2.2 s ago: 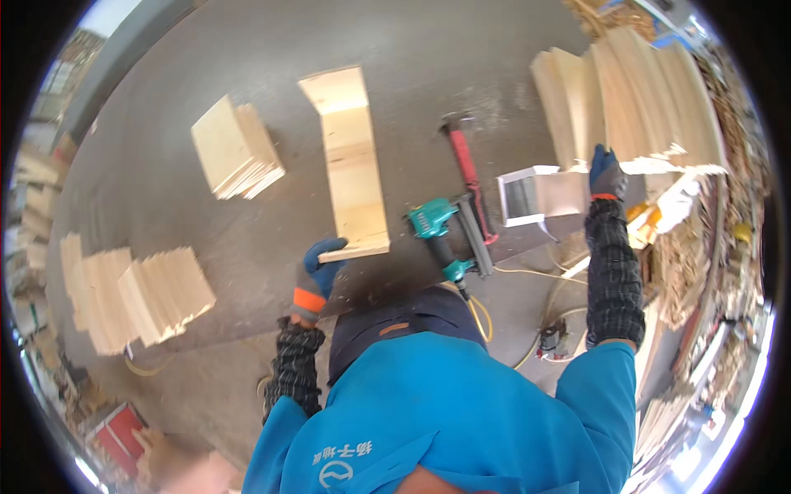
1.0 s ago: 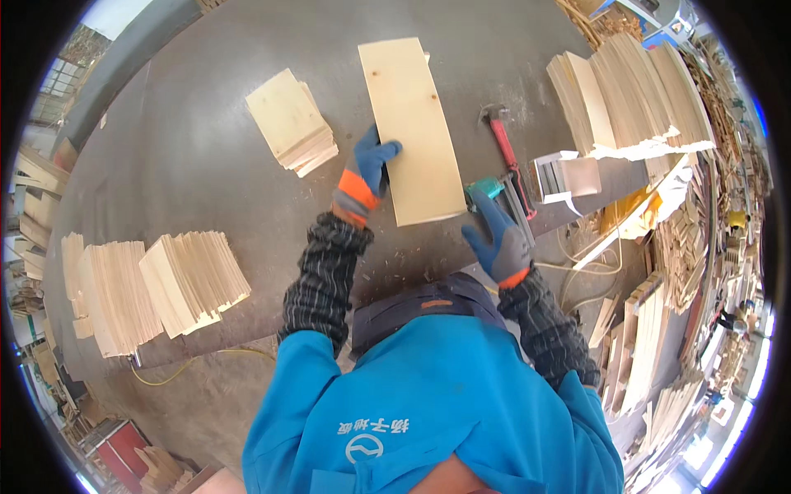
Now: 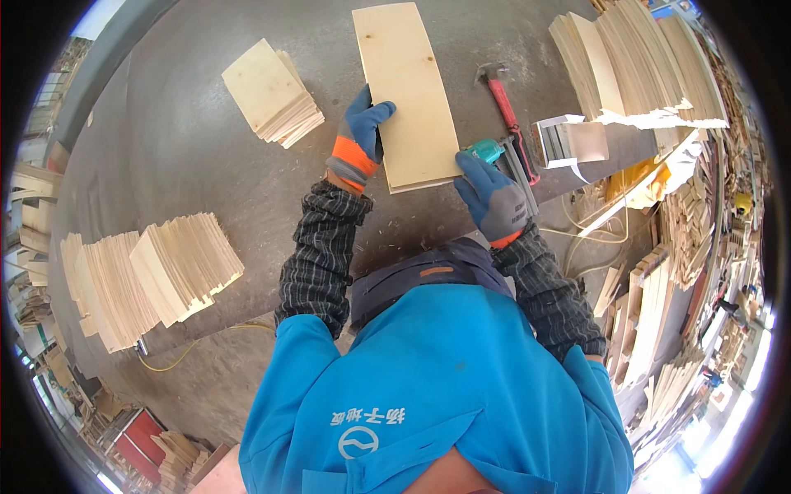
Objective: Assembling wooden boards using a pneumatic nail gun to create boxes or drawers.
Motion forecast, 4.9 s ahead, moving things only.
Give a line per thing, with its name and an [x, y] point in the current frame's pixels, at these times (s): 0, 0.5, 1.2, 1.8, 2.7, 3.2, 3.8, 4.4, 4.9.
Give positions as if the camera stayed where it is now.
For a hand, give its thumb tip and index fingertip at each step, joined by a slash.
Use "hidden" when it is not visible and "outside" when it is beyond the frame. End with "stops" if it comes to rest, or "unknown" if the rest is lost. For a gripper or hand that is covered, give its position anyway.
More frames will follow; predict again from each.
long narrow plywood board: [408, 95] [408, 99] [410, 105] [409, 106] [408, 107] [408, 107] [407, 107] [412, 111] [413, 113]
teal pneumatic nail gun: [497, 158] [497, 158] [497, 158] [497, 158] [497, 158] [497, 158] [501, 164] [522, 209] [515, 208]
left hand: [391, 104]/[396, 81] [405, 201]/[393, 157] [400, 195]/[394, 164] [402, 195]/[395, 165] [409, 193]/[400, 170] [410, 195]/[399, 176] [411, 193]/[399, 176] [414, 192]/[403, 175] [415, 193]/[407, 175]
right hand: [463, 183]/[466, 154] [465, 184]/[464, 158] [468, 186]/[461, 161] [472, 194]/[460, 163] [472, 191]/[460, 165] [490, 188]/[486, 162] [498, 192]/[508, 164] [523, 254]/[509, 227] [514, 252]/[510, 262]

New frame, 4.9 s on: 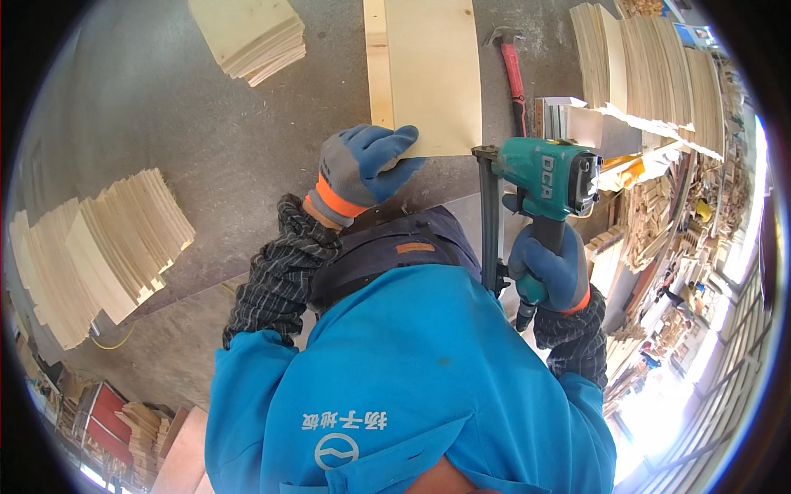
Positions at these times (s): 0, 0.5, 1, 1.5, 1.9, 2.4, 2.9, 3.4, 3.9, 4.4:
teal pneumatic nail gun: [539, 200] [562, 209] [521, 194] [510, 193] [510, 194] [512, 194] [525, 194] [527, 189] [545, 184] [553, 182]
left hand: [417, 157]/[414, 136] [421, 156]/[415, 138] [441, 155]/[437, 132] [437, 159]/[437, 133] [435, 159]/[435, 136] [436, 157]/[437, 135] stops
right hand: [531, 247]/[523, 255] [550, 256]/[530, 226] [514, 245]/[511, 239] [503, 243]/[503, 241] [505, 243]/[505, 244] [506, 245]/[505, 245] [518, 246]/[503, 225] [523, 234]/[505, 206] [544, 226]/[527, 188] [547, 225]/[527, 189]

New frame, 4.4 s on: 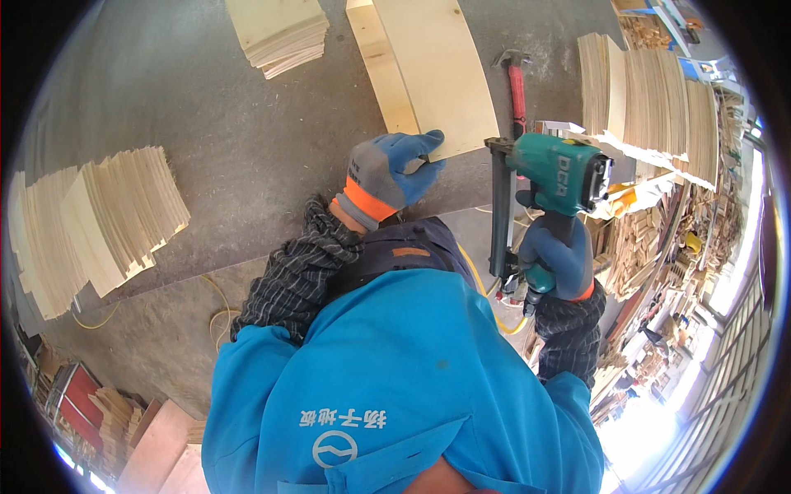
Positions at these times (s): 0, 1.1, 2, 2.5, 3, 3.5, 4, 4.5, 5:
wooden drawer frame: [383, 74] hidden [477, 129] [556, 98] [417, 61] hidden hidden hidden hidden
long narrow plywood board: [439, 68] [429, 56] [483, 88] [578, 54] [429, 33] [430, 31] [425, 44] stops
teal pneumatic nail gun: [549, 198] [506, 161] [513, 160] stops
left hand: [441, 162]/[437, 143] [403, 81]/[397, 61] [435, 94]/[425, 54] [545, 52]/[550, 56] [395, 6]/[398, 2] [438, 141]/[410, 96] [381, 131]/[379, 98] [382, 139]/[384, 108] [380, 133]/[370, 121]
right hand: [541, 237]/[524, 203] [491, 166]/[514, 148] [550, 103]/[562, 86] [592, 136]/[612, 131] [430, 139]/[470, 117] [483, 120]/[486, 100] [456, 136]/[460, 114] [453, 147]/[464, 119] [462, 152]/[463, 118]

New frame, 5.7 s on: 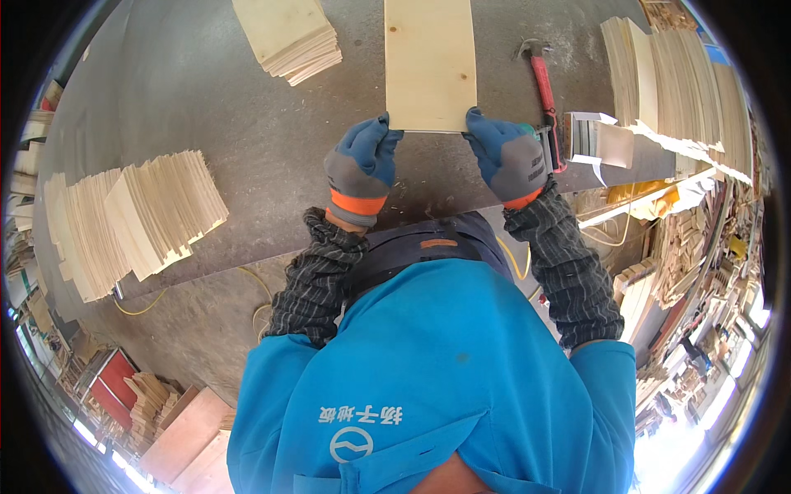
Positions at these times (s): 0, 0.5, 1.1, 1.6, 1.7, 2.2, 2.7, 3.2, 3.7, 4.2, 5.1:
teal pneumatic nail gun: [536, 143] [536, 143] [536, 143] [536, 143] [523, 158] [547, 167] [521, 168] [509, 165] [502, 164] [554, 182] [478, 174]
left hand: [399, 132]/[392, 121] [396, 132]/[390, 125] [437, 131]/[439, 99] [434, 136]/[430, 106] [436, 136]/[430, 107] [437, 137]/[434, 109] [441, 137]/[436, 109] [443, 136]/[440, 110] [444, 136]/[440, 109] [450, 140]/[444, 113] [436, 145]/[436, 117]
right hand: [477, 137]/[473, 114] [480, 142]/[470, 116] [483, 143]/[473, 113] [528, 159]/[546, 139] [505, 176]/[537, 149] [543, 185]/[547, 174] [526, 216]/[515, 187] [518, 210]/[509, 187] [516, 209]/[508, 187] [560, 220]/[545, 220] [491, 221]/[489, 215]

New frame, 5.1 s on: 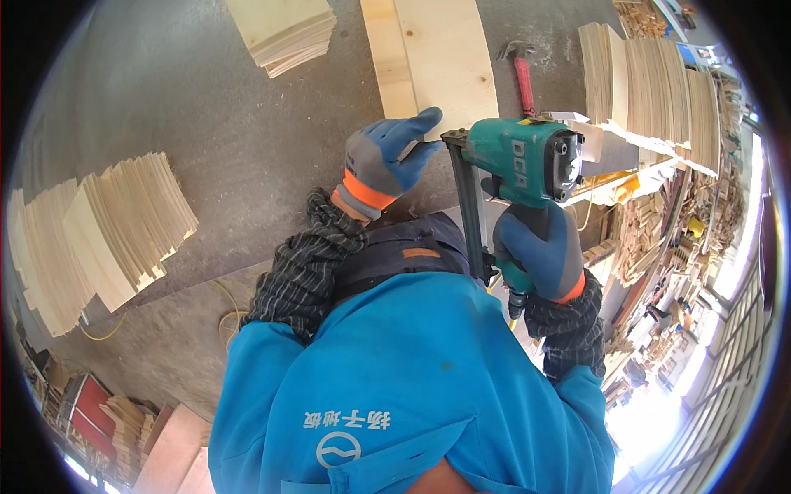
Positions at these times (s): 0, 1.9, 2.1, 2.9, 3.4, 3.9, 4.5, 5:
wooden drawer frame: [391, 62] [389, 60] [388, 60] [389, 58] [389, 28] [405, 80] [419, 127] [394, 118]
long narrow plywood board: [447, 53] [445, 51] [445, 51] [447, 49] [439, 26] [447, 58] [452, 147] [437, 143]
teal pneumatic nail gun: [514, 186] [542, 186] [543, 185] [566, 187] [510, 142] [508, 142] [512, 149] [512, 149]
left hand: [434, 145]/[438, 118] [436, 139]/[437, 119] [437, 140]/[439, 116] [436, 142]/[437, 117] [435, 112]/[395, 74] [429, 126]/[419, 107] [296, 201]/[293, 194] [138, 301]/[138, 309]
right hand: [504, 225]/[496, 218] [531, 212]/[515, 193] [536, 208]/[522, 187] [550, 204]/[542, 196] [504, 155]/[517, 141] [494, 144]/[512, 122] [442, 152]/[433, 150] [426, 140]/[418, 139]

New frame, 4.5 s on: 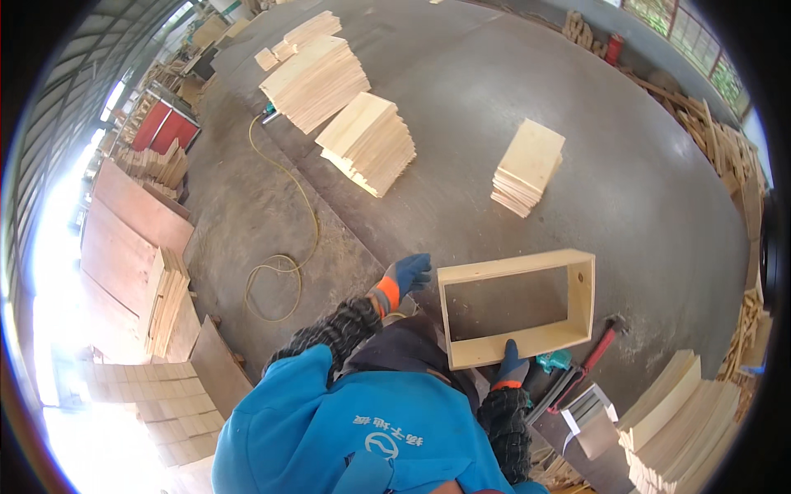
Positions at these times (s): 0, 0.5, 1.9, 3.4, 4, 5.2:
wooden drawer frame: [517, 303] [512, 285] [489, 281] [489, 281] [489, 281] hidden
long narrow plywood board: [519, 343] [515, 333] [517, 327] hidden hidden hidden
wide plywood panel with knots: [300, 67] [300, 67] [279, 55] [512, 265] [504, 262] [498, 258]
left hand: [425, 258]/[426, 258] [306, 166]/[298, 167] [262, 97]/[271, 102] [432, 275]/[427, 267] [428, 271]/[435, 242] [422, 261]/[425, 248]
right hand: [511, 341]/[508, 339] [512, 326]/[509, 324] [546, 331]/[528, 339] [576, 295]/[596, 292] [528, 345]/[558, 326] [531, 349]/[540, 327]

